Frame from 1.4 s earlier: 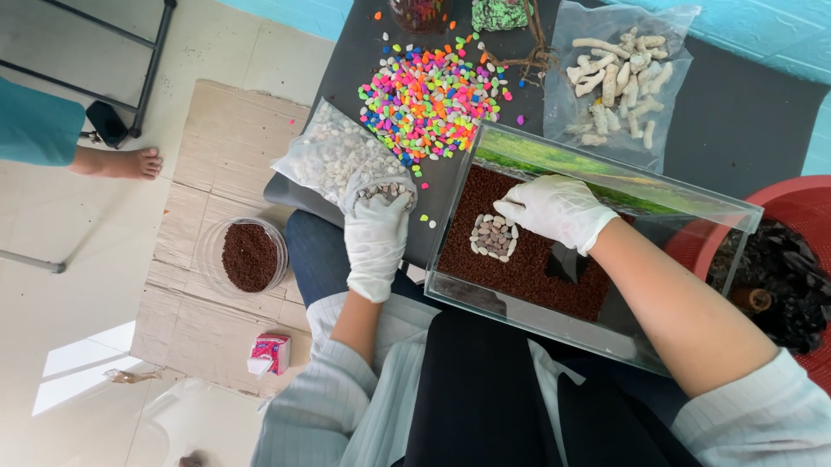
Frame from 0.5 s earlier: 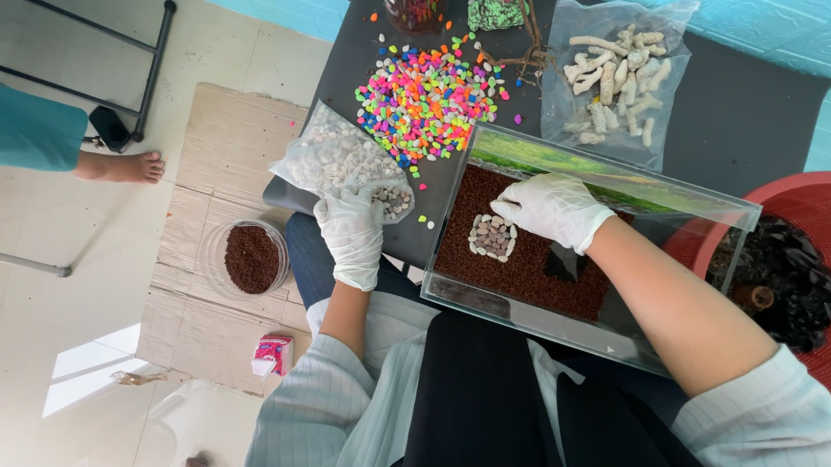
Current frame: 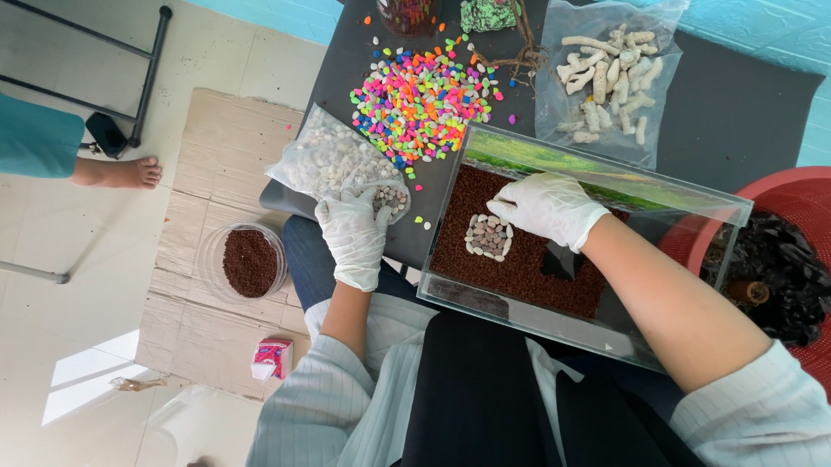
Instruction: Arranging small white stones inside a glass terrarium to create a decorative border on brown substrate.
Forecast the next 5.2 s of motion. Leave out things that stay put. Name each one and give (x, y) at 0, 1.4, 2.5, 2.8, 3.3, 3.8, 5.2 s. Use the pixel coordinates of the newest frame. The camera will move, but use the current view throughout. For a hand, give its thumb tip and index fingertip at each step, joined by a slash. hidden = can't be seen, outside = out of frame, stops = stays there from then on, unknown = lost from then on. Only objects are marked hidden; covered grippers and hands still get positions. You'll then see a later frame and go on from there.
left hand: (385, 215)/(373, 197) (373, 206)/(363, 191) (390, 197)/(348, 172) (398, 189)/(364, 151) (397, 208)/(376, 185) (384, 184)/(356, 163) (375, 216)/(364, 189)

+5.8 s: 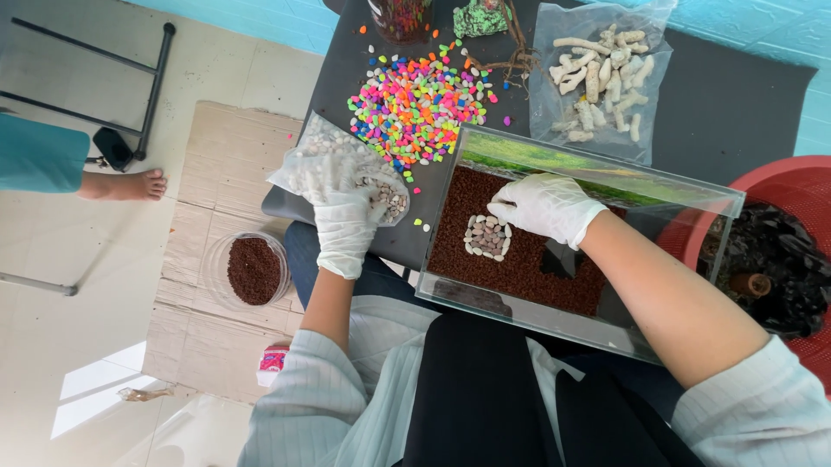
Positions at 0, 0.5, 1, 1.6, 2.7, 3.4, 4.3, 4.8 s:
left hand: (390, 212)/(378, 194) (394, 203)/(388, 188) (376, 200)/(376, 197) (493, 236)/(487, 204) (481, 225)/(483, 199) (417, 215)/(416, 187) (394, 225)/(386, 215) (401, 205)/(404, 194)
right hand: (493, 205)/(495, 203) (493, 205)/(497, 205) (478, 206)/(473, 211) (483, 224)/(482, 247) (510, 226)/(520, 233) (488, 209)/(483, 215) (496, 201)/(508, 214) (483, 198)/(471, 215)

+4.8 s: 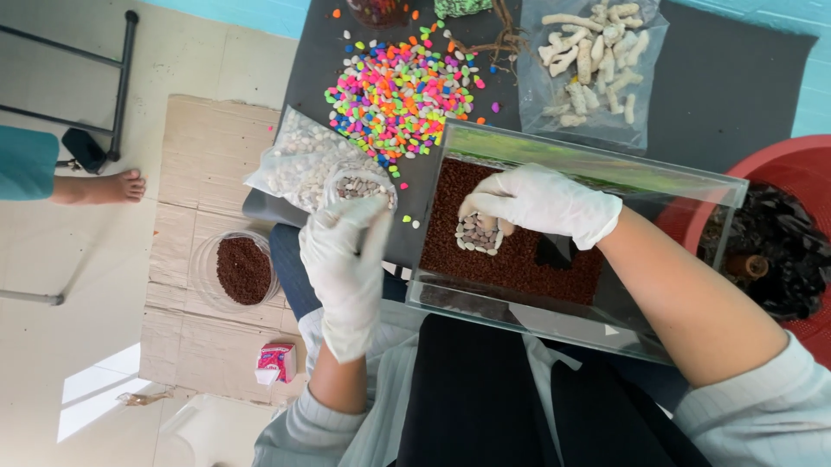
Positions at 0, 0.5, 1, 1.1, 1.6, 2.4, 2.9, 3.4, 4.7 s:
small white stone: (388, 205) (462, 228) hidden hidden hidden hidden hidden hidden hidden
left hand: (387, 209)/(389, 198) (473, 224)/(464, 190) (480, 222)/(472, 184) (475, 220)/(474, 185) (468, 217)/(474, 184) (346, 215)/(348, 200) (340, 213)/(325, 191) (352, 188)/(349, 182) (379, 183)/(370, 173)
right hand: (473, 197)/(462, 215) (465, 220)/(455, 234) (476, 227)/(483, 239) (480, 207)/(487, 223) (491, 231)/(501, 243) (484, 198)/(507, 213) (492, 199)/(516, 214) (494, 202)/(516, 218) (489, 206)/(510, 222)

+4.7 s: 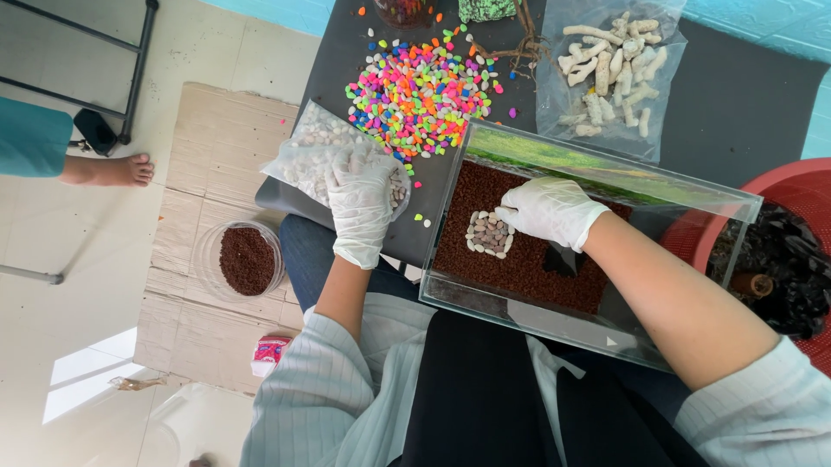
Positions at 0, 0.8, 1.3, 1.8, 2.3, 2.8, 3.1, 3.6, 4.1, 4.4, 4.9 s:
left hand: (395, 179)/(388, 168) (369, 188)/(352, 170) (373, 208)/(358, 182) (385, 223)/(369, 182) (381, 253)/(349, 209) (386, 248)/(346, 214) (354, 226)/(338, 226) (348, 189)/(309, 187) (330, 189)/(304, 179) (342, 200)/(331, 190) (331, 199)/(329, 192)

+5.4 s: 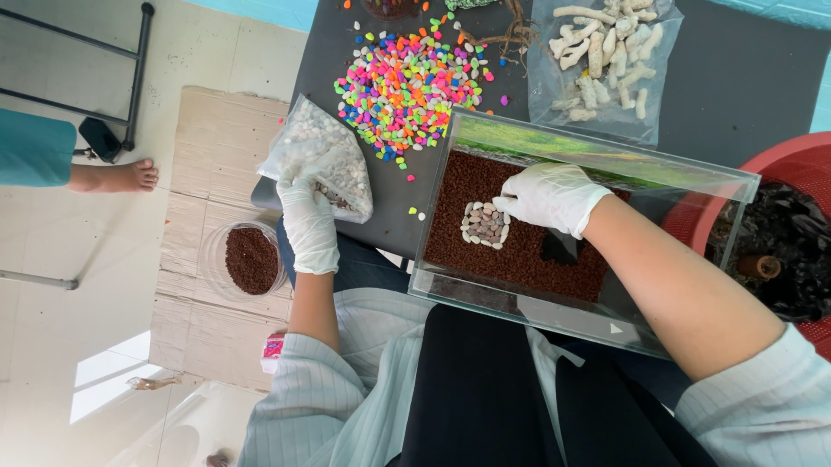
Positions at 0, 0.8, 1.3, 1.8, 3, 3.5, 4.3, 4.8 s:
clear plastic bag of white pebbles: (321, 158) (331, 160) stops
left hand: (320, 188)/(307, 169) (364, 199)/(350, 180) (344, 190)/(338, 180) (357, 223)/(351, 208) (352, 214)/(346, 196) (359, 202)/(359, 186) (364, 187)/(357, 160) (373, 181)/(354, 150)

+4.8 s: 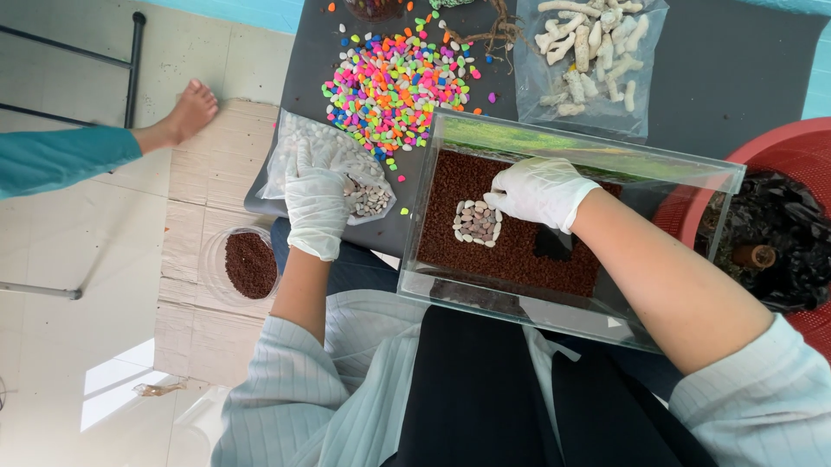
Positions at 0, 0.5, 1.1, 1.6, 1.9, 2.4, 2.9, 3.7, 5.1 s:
left hand: (363, 182)/(343, 152) (355, 177)/(341, 152) (357, 147)/(322, 130) (346, 141)/(305, 113) (347, 144)/(314, 121) (359, 147)/(340, 134) (389, 231)/(383, 223) (470, 228)/(449, 220) (465, 217)/(439, 199)
right hand: (492, 192)/(506, 204) (494, 190)/(514, 209) (494, 191)/(515, 207) (492, 188)/(514, 205) (494, 189)/(512, 206) (493, 189)/(514, 205) (481, 194)/(486, 204) (466, 226)/(456, 226) (473, 220)/(473, 224)

